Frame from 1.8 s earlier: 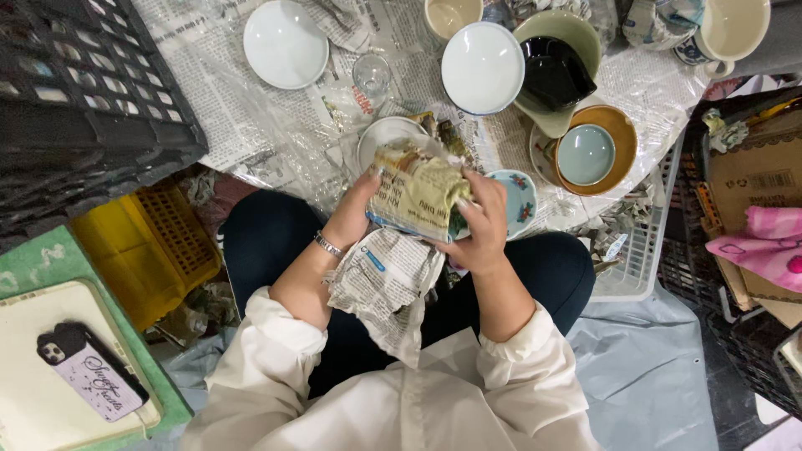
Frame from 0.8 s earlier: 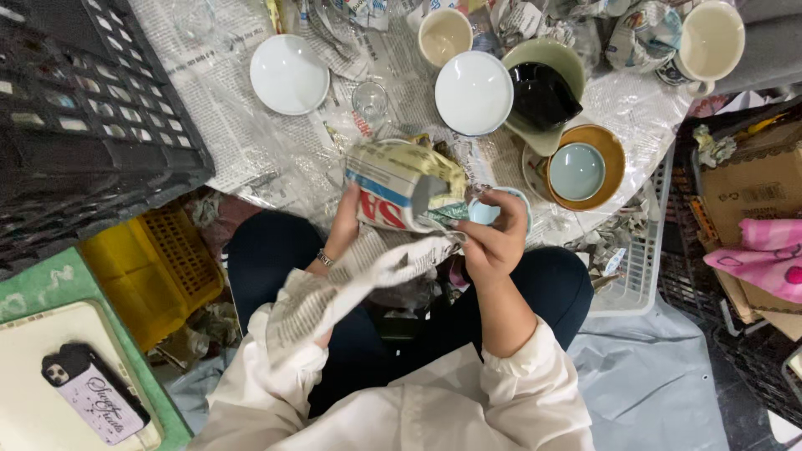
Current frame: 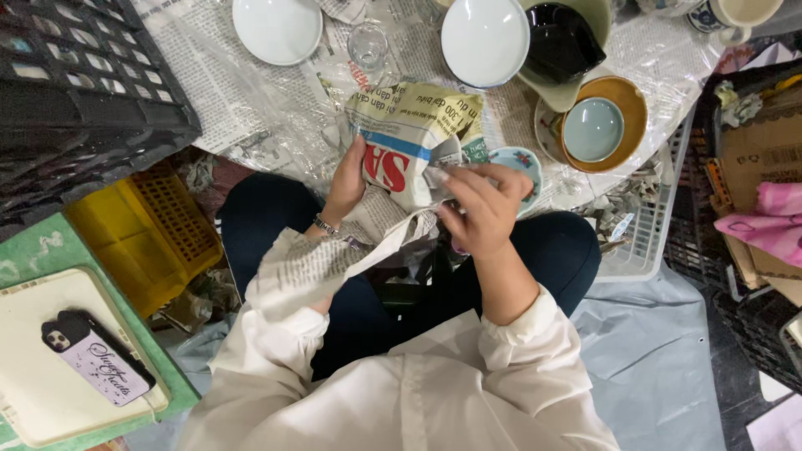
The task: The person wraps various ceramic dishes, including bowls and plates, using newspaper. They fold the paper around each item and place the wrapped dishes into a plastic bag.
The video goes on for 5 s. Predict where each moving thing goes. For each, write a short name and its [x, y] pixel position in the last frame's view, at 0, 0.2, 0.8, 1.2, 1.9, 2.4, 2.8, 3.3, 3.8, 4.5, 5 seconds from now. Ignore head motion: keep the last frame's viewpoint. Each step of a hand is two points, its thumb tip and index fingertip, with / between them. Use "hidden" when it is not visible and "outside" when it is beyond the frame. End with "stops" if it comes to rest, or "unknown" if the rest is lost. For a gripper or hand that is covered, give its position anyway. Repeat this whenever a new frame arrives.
white cup with black calligraphy: hidden hidden hidden hidden [407, 156] [504, 146] [754, 124] [689, 102] [677, 94] [682, 109] hidden
yellowed newspaper sheet with red letters and green panel: [403, 157] [404, 159] [418, 178] [411, 165] [383, 218] [402, 160] [408, 167] [227, 77] [278, 145] [286, 130] [328, 167]
left hand: [356, 134]/[384, 130] [356, 150]/[363, 128] [378, 168]/[392, 143] [379, 161]/[381, 133] [401, 188]/[378, 116] [401, 171]/[384, 109] [400, 168]/[385, 113] [399, 182]/[388, 135] [275, 140]/[278, 117] [241, 124]/[203, 85] [339, 257]/[331, 219]
right hand: [430, 207]/[445, 180] [432, 213]/[440, 184] [453, 208]/[448, 176] [419, 238]/[431, 207] [419, 204]/[427, 184] [512, 190]/[522, 170] [704, 159]/[715, 146] [669, 127]/[683, 114] [657, 120]/[668, 106] [690, 131]/[723, 119] [516, 297]/[581, 273]

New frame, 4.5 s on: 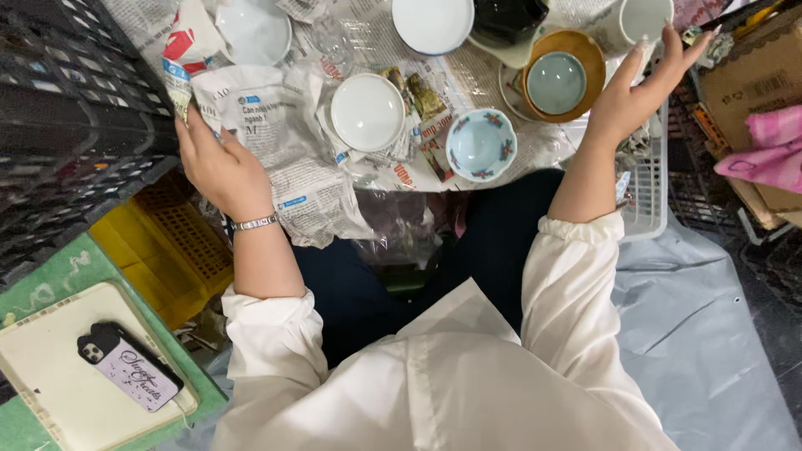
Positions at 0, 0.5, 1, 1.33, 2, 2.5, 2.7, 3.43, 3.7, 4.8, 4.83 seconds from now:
yellowed newspaper sheet with red letters and green panel: [266, 132] [288, 131] [524, 268] [509, 272] [516, 282] [508, 266] [510, 264] [504, 257] [513, 258] [498, 269] [498, 269]
left hand: [225, 134]/[185, 105] [320, 216]/[304, 181] [466, 277]/[485, 261] [512, 301]/[512, 264] [499, 324]/[511, 285] [500, 236]/[498, 234] [505, 228]/[499, 221] [492, 248]/[483, 218] [505, 325]/[536, 283] [463, 258]/[495, 260] [461, 258]/[495, 263]
right hand: [643, 42]/[670, 22] [501, 230]/[555, 190] [550, 293]/[560, 241] [538, 270]/[556, 266] [528, 281]/[543, 278] [556, 262]/[565, 245] [552, 257]/[562, 238] [553, 251]/[585, 230] [559, 256]/[559, 242] [528, 302]/[511, 280] [528, 305]/[509, 282]

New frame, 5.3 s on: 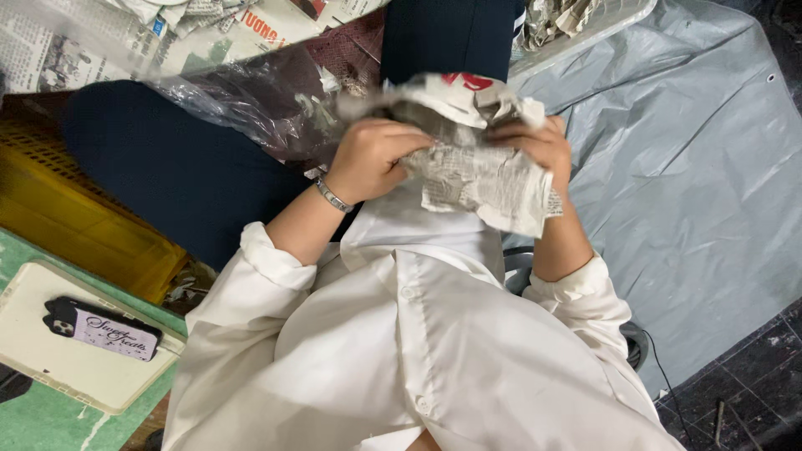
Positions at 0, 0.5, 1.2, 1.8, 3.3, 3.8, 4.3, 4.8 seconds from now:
yellowed newspaper sheet with red letters and green panel: [470, 148] [456, 121] [447, 96] [453, 89] [460, 98] [460, 101] [474, 117] [466, 134]
left hand: [412, 159]/[432, 142] [425, 131]/[425, 113] [442, 135]/[460, 99] [467, 143]/[453, 64] [458, 143]/[438, 66] [458, 147]/[440, 67] [443, 174]/[477, 89] [428, 130]/[458, 98]
right hand: [490, 164]/[492, 142] [492, 107]/[485, 103] [494, 102]/[507, 73] [439, 169]/[429, 145] [669, 75]/[667, 79] [615, 50]/[613, 31] [520, 105]/[563, 67] [498, 169]/[482, 159]

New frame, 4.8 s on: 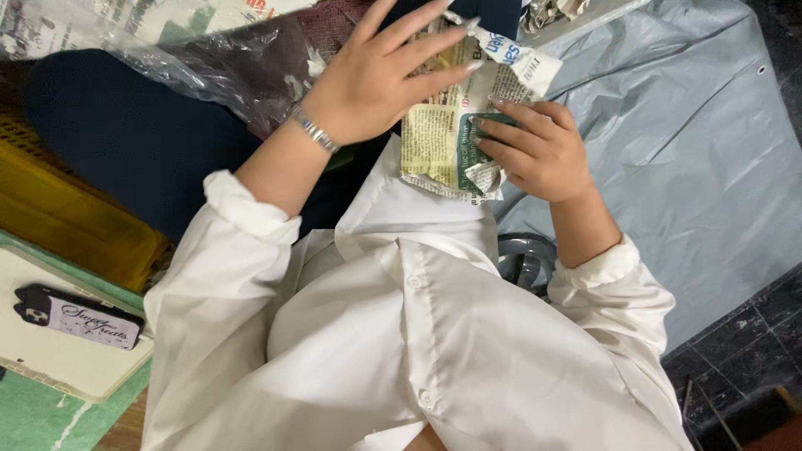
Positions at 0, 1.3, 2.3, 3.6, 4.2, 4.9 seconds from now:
yellowed newspaper sheet with red letters and green panel: [466, 113] [450, 106] [462, 97] [448, 113] [455, 82] [378, 50]
left hand: [426, 108]/[459, 73] [417, 100]/[396, 83] [451, 133]/[449, 67] [418, 129]/[447, 119] [434, 104]/[418, 101] [342, 100]/[310, 42]
right hand: [498, 150]/[482, 139] [497, 85]/[497, 78] [476, 111]/[492, 59] [496, 159]/[490, 143] [485, 101]/[486, 92] [413, 56]/[406, 39]

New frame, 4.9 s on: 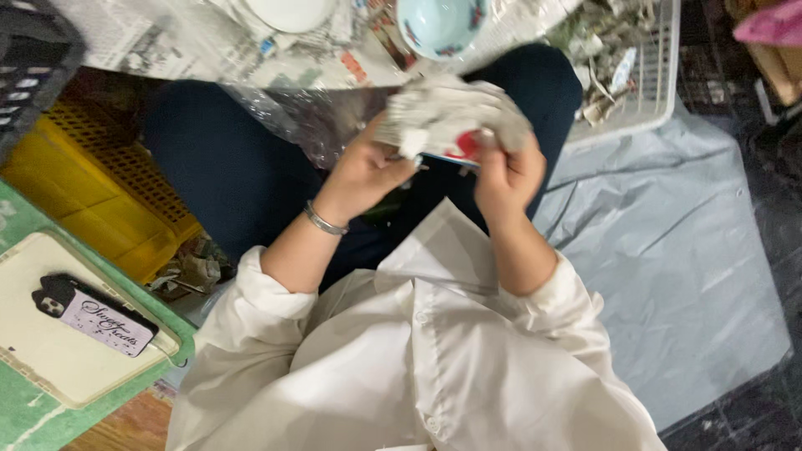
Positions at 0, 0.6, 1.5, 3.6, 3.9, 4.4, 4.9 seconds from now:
yellowed newspaper sheet with red letters and green panel: [451, 120] outside outside hidden hidden hidden hidden
small white plate: [291, 9] outside outside outside stops
scalloped bowl with blue rim: hidden hidden hidden hidden outside outside [338, 58]
crumpled newspaper sheet with blue headline: hidden hidden hidden hidden outside [342, 26] outside
left hand: [411, 151]/[393, 99] [221, 5]/[243, 18] [258, 32]/[219, 15] outside [290, 74]/[256, 4] [309, 83]/[310, 38] [281, 61]/[286, 48]
right hand: [481, 133]/[478, 119] [314, 28]/outside [319, 55]/[301, 4] unknown

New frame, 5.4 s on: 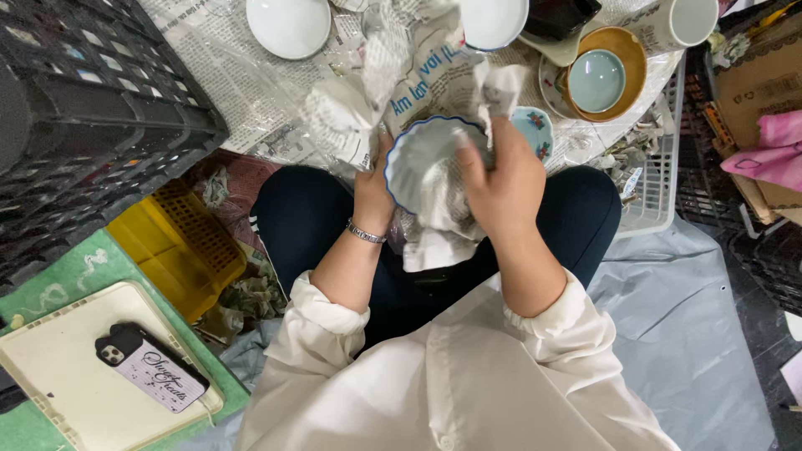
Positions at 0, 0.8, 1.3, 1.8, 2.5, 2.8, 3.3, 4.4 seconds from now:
scalloped bowl with blue rim: [435, 165] [590, 93] hidden hidden hidden hidden hidden hidden
crumpled newspaper sheet with blue headline: [407, 100] [409, 112] [379, 106] [386, 122] [574, 286] [571, 300] [545, 312] [504, 288]
left hand: [382, 139]/[397, 132] [363, 128]/[363, 105] [390, 108]/[410, 99] [409, 115]/[414, 101] [517, 250]/[528, 231] [501, 266]/[508, 261] [463, 253]/[461, 241] [474, 281]/[473, 272]
right hand: [462, 142]/[487, 123] [660, 70]/[679, 76] unknown

